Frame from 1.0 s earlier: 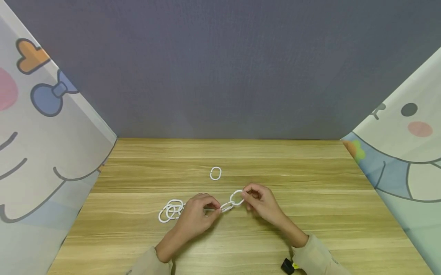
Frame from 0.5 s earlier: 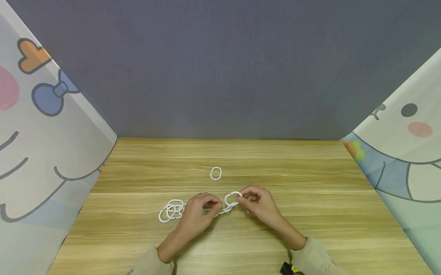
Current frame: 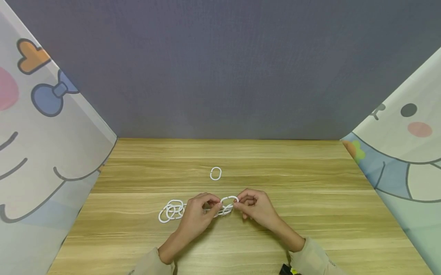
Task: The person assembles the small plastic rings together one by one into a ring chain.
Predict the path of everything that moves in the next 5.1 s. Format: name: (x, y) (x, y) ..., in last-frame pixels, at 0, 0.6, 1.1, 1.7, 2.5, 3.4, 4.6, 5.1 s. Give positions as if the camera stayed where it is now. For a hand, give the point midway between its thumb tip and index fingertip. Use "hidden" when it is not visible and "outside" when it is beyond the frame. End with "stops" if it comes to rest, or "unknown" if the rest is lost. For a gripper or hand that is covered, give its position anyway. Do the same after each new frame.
white oval plastic ring: (216, 173) (216, 173) (216, 173) (216, 173) (216, 174) (225, 179) (240, 187) (235, 195)
right hand: (234, 209) (237, 189) (227, 175) (219, 170) (213, 176) (223, 176) (241, 182) (235, 190)

